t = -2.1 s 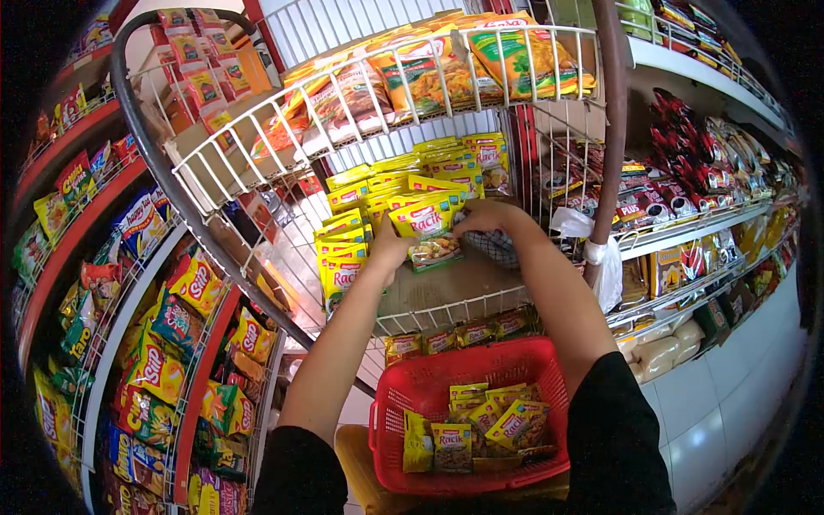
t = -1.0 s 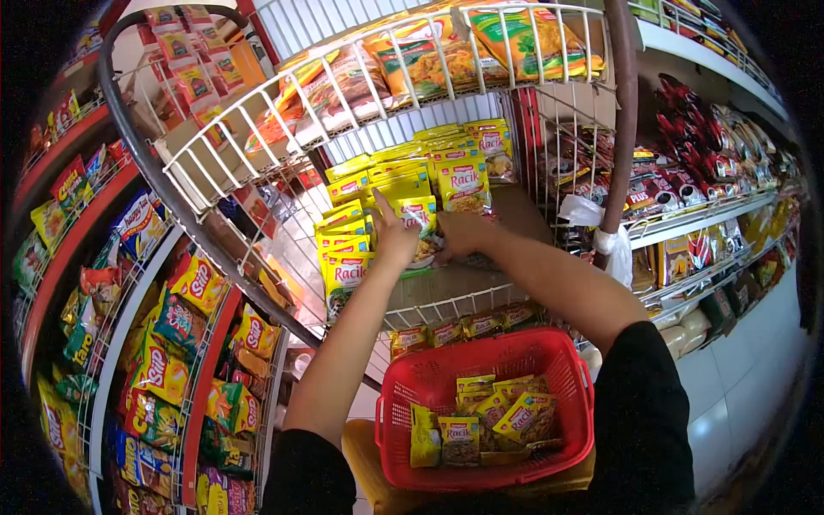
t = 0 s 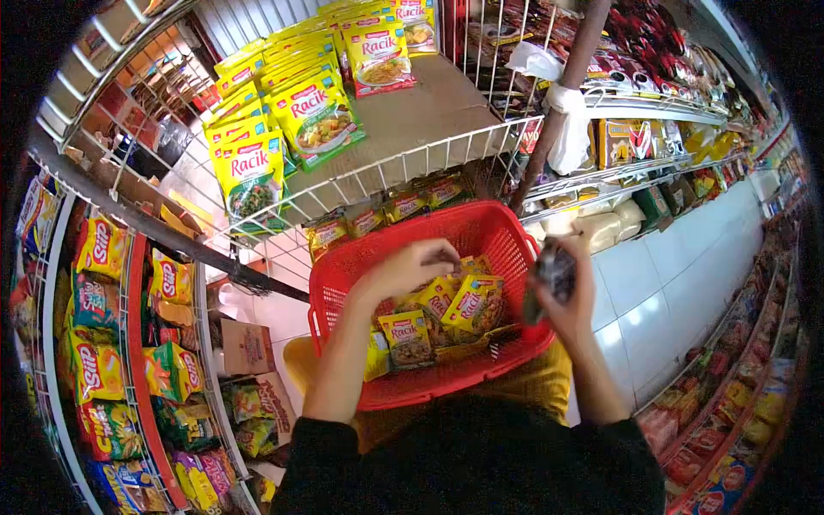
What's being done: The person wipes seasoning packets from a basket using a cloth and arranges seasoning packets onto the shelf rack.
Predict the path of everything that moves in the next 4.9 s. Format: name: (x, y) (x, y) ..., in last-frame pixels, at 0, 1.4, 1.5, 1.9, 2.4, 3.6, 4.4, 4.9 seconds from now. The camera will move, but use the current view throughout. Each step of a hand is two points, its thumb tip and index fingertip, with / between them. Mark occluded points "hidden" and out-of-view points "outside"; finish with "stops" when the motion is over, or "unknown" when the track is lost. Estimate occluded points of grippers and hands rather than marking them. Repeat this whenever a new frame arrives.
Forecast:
grey checked cloth: (554, 273) (493, 309) (492, 316) (507, 294) (422, 275) (547, 258) (496, 233) (525, 230)
yellow-green Racik seasoning packet: hidden (439, 293) (438, 305) (457, 269) (449, 228) (522, 221) (452, 259) (469, 290)
yellow-green Racik seasoning packet: hidden hidden hidden hidden hidden (431, 244) (424, 221) (442, 224)
left hand: (452, 273)/(455, 263) (420, 275)/(418, 260) (422, 265)/(422, 251) (426, 242)/(457, 248) (410, 248)/(445, 237) (408, 241)/(430, 232) (397, 246)/(427, 231) (413, 243)/(445, 244)
right hand: (537, 281)/(556, 244) (479, 305)/(490, 240) (465, 310)/(459, 274) (484, 256)/(486, 238) (431, 304)/(407, 277) (521, 254)/(547, 222) (503, 256)/(511, 215) (512, 248)/(525, 207)

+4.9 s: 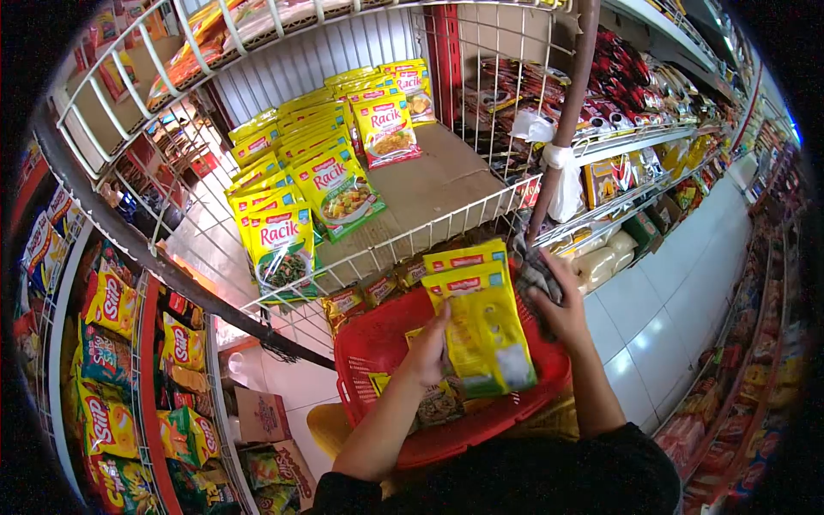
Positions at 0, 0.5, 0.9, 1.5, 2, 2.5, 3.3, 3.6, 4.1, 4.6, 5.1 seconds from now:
grey checked cloth: (537, 277) (525, 283) (385, 58) (208, 220) (482, 274) (486, 297) (551, 286) (470, 316) (519, 260) (531, 309) (505, 289)
yellow-green Racik seasoning packet: (489, 340) (498, 342) (428, 174) (265, 260) (275, 250) stops
yellow-green Racik seasoning packet: (463, 282) (476, 292) (473, 305) (473, 311) (471, 317) (468, 314) (515, 283) (482, 294) (471, 303) (479, 332) (468, 342)
yellow-green Racik seasoning packet: hidden hidden hidden hidden hidden hidden (457, 282) (456, 262) (456, 260) (485, 277) (465, 270)
left hand: (441, 301)/(467, 300) (456, 305)/(484, 313) (447, 295)/(478, 299) (441, 293)/(471, 299) (447, 298)/(477, 298) (450, 305)/(468, 299) (444, 297)/(460, 291) (437, 306)/(458, 294) (441, 301)/(461, 293) (460, 303)/(466, 299) (452, 302)/(472, 299)
right hand: (527, 294)/(534, 256) (541, 335)/(525, 327) (414, 125)/(391, 92) (221, 243)/(207, 221) (495, 304)/(476, 274) (488, 328)/(476, 308) (536, 307)/(554, 271) (481, 353)/(462, 324) (523, 286)/(533, 248) (539, 308)/(525, 284) (512, 306)/(494, 298)

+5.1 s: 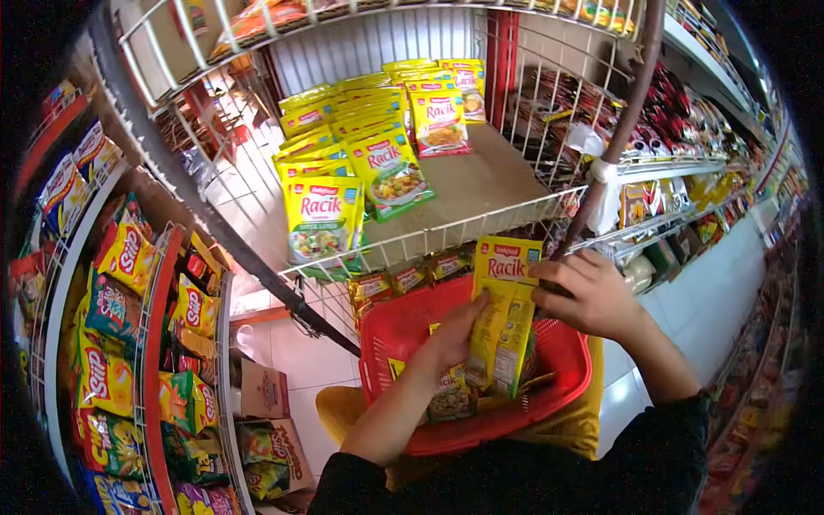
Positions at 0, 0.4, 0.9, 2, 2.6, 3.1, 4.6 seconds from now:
grey checked cloth: (551, 286) (479, 194) (330, 172) (556, 285) (590, 295) (523, 297) (439, 317)
yellow-green Racik seasoning packet: (500, 337) (436, 248) (325, 225) (313, 214) (313, 214) (313, 214) hidden
yellow-green Racik seasoning packet: (507, 267) (515, 283) (504, 283) (510, 280) (546, 289) (493, 264) (314, 219)
yellow-green Racik seasoning packet: hidden hidden hidden (476, 272) (499, 287) (473, 269) (488, 270)
left hand: (492, 295)/(509, 295) (477, 290)/(501, 289) (476, 279)/(488, 287) (485, 302)/(495, 305) (488, 296)/(500, 299) (481, 301)/(497, 288) (438, 290)/(459, 274)
right hand: (555, 303)/(541, 292) (441, 160)/(437, 149) (289, 161)/(292, 146) (554, 314)/(555, 279) (565, 292)/(566, 281) (503, 340)/(500, 306) (472, 325)/(448, 301)

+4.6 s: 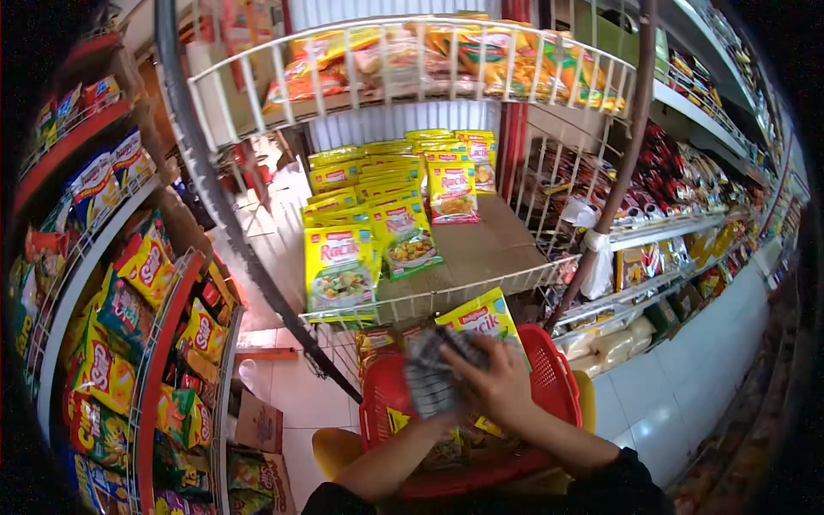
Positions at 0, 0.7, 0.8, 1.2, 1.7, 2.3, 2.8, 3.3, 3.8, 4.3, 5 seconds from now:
grey checked cloth: (438, 367) (534, 358) (566, 341) (497, 399) (513, 386) (369, 274) (355, 270) (344, 274) (479, 234) (505, 249) (510, 243)
yellow-green Racik seasoning packet: hidden hidden hidden hidden hidden hidden hidden hidden (336, 276) (356, 265) (455, 237)
yellow-green Racik seasoning packet: (485, 330) (483, 350) (497, 370) (475, 356) (510, 355) (343, 241) (332, 247) (315, 240) (459, 195) (492, 223) (495, 218)
left hand: (439, 345)/(460, 332) (457, 340)/(487, 343) (467, 346)/(502, 352) (460, 346)/(483, 346) (476, 371)/(488, 352) (489, 363)/(495, 357) (493, 368)/(494, 360) (494, 374)/(491, 362) (490, 372)/(494, 355) (344, 254)/(329, 231) (456, 220)/(439, 212)
right hand: (467, 376)/(446, 353) (535, 374)/(536, 351) (557, 362)/(565, 346) (484, 413)/(484, 387) (553, 373)/(536, 353) (358, 248)/(358, 229) (356, 252)/(356, 231) (348, 241)/(343, 223) (506, 201)/(499, 186) (536, 244)/(529, 228) (538, 232)/(530, 216)

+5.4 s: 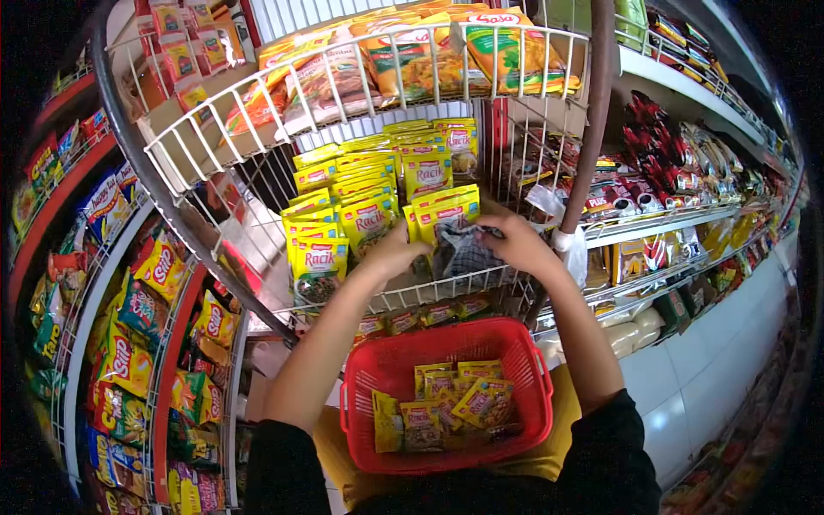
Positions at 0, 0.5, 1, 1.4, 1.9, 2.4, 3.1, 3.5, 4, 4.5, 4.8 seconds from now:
grey checked cloth: (463, 250) (468, 236) (466, 240) (468, 239) (466, 237) (466, 238) (462, 242) (461, 245) (406, 272) (254, 408) (270, 402)
yellow-green Racik seasoning packet: (447, 225) (463, 185) (471, 171) (459, 167) (471, 160) (462, 157) stops
left hand: (431, 246)/(425, 220) (451, 191)/(447, 177) (465, 164)/(454, 157) (453, 156)/(438, 149) (468, 198)/(481, 194) (466, 192)/(473, 183) (433, 387)/(431, 378) (422, 408)/(424, 397) (430, 409)/(433, 392) (334, 417)/(297, 381) (384, 401)/(365, 372)
right hand: (483, 236)/(475, 220) (493, 230)/(489, 216) (488, 238)/(482, 223) (489, 236)/(485, 222) (490, 235)/(486, 222) (489, 237)/(484, 221) (488, 230)/(486, 214) (487, 231)/(485, 216) (437, 271)/(435, 256) (242, 458)/(244, 447) (229, 448)/(230, 434)

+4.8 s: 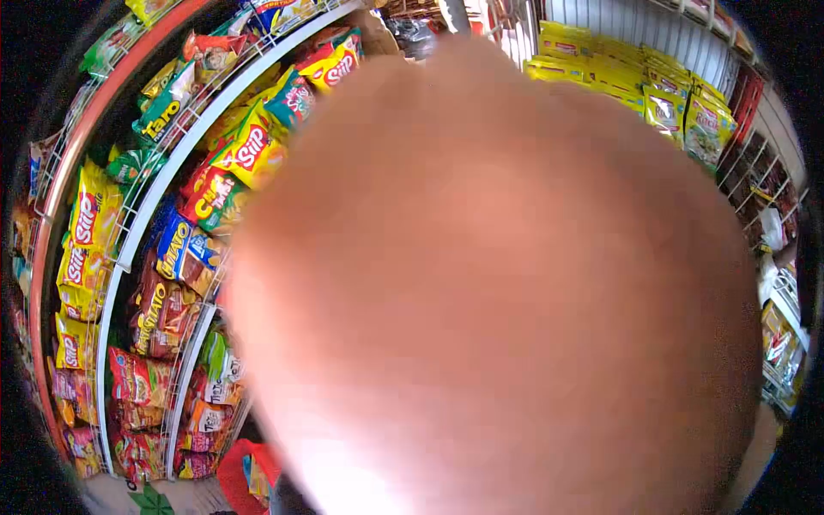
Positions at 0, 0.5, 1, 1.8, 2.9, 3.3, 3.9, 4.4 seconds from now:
grey checked cloth: (569, 253) (649, 261) (397, 327) (581, 196) (747, 198) (752, 203) (433, 178) (344, 203)
left hand: (584, 310)/(587, 268) (557, 334)/(567, 324) (556, 338)/(556, 327) (575, 335)/(578, 327) (546, 339)/(558, 333) (541, 343)/(553, 333) (538, 335)/(549, 329) (547, 340)/(556, 335)
right hand: (448, 296)/(458, 274) (558, 257)/(566, 240) (334, 351)/(344, 351) (618, 203)/(610, 156) (698, 181)/(703, 170) (692, 173)/(700, 168) (562, 247)/(567, 237) (564, 306)/(561, 281)

